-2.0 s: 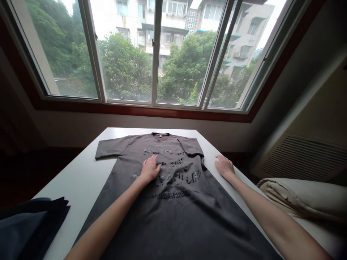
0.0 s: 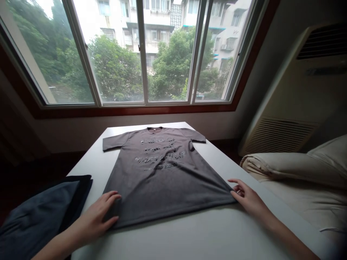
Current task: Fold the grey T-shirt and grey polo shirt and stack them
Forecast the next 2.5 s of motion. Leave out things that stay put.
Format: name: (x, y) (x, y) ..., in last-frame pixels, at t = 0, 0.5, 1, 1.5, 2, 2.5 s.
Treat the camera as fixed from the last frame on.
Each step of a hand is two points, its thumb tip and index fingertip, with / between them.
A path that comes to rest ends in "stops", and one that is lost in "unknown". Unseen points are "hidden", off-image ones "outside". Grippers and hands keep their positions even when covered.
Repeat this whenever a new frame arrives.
left hand: (115, 216)/(121, 199) (85, 240)/(105, 229) (84, 246)/(98, 240) (152, 169)/(154, 165) stops
right hand: (232, 191)/(229, 182) (238, 199)/(236, 192) (242, 201)/(242, 195) (193, 168)/(190, 166) (189, 170)/(187, 168) (189, 171)/(185, 167)

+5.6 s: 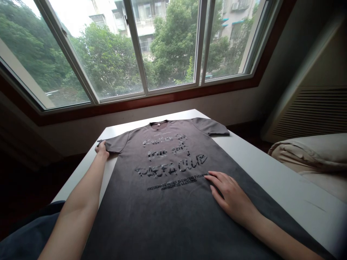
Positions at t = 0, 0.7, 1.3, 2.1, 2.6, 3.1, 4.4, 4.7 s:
grey printed T-shirt: (172, 184) (173, 180) (174, 178) (178, 176) stops
left hand: (108, 140)/(105, 140) (142, 148)/(141, 143) (146, 149)/(146, 145) (158, 152)/(157, 147) unknown

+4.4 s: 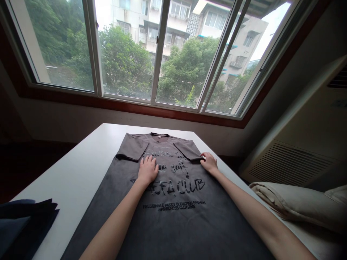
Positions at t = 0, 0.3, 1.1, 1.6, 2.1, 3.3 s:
grey printed T-shirt: (169, 194) (169, 194) (166, 194) (167, 195) (167, 197) (168, 205)
left hand: (157, 165)/(157, 159) (157, 165)/(156, 159) (158, 165)/(156, 160) (158, 165)/(156, 159) (158, 165)/(156, 159) (153, 174)/(154, 168)
right hand: (204, 161)/(201, 157) (186, 155)/(185, 151) (183, 155)/(183, 149) (182, 156)/(182, 150) (183, 158)/(183, 155) (185, 171)/(185, 165)

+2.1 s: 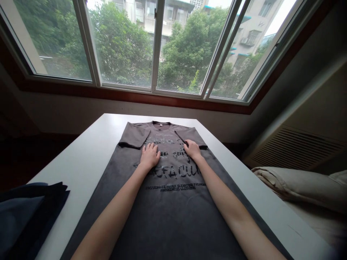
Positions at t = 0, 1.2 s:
grey printed T-shirt: (169, 181) (170, 187)
left hand: (160, 152)/(158, 147) (155, 160)/(156, 154)
right hand: (185, 145)/(185, 142) (187, 157)/(187, 151)

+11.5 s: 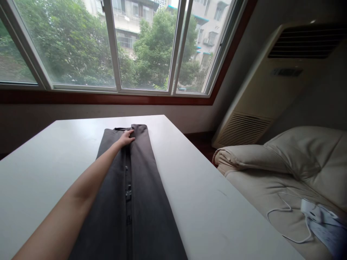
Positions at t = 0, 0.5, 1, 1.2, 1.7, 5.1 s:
grey printed T-shirt: (128, 189) (131, 193) (120, 217) (120, 225) (110, 246) hidden
left hand: (137, 139)/(135, 132) (132, 141)/(131, 132) (127, 166)/(127, 159) (126, 187)/(126, 176) outside unknown

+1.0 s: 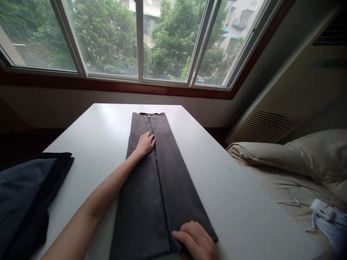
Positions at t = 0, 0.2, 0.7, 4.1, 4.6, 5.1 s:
grey printed T-shirt: (156, 168) (157, 170) (157, 173) hidden outside (154, 169)
left hand: (155, 140)/(154, 136) (156, 153)/(155, 146) (162, 214)/(162, 189) unknown
right hand: (186, 242)/(176, 239) (185, 247)/(172, 241) (174, 257)/(168, 248) unknown

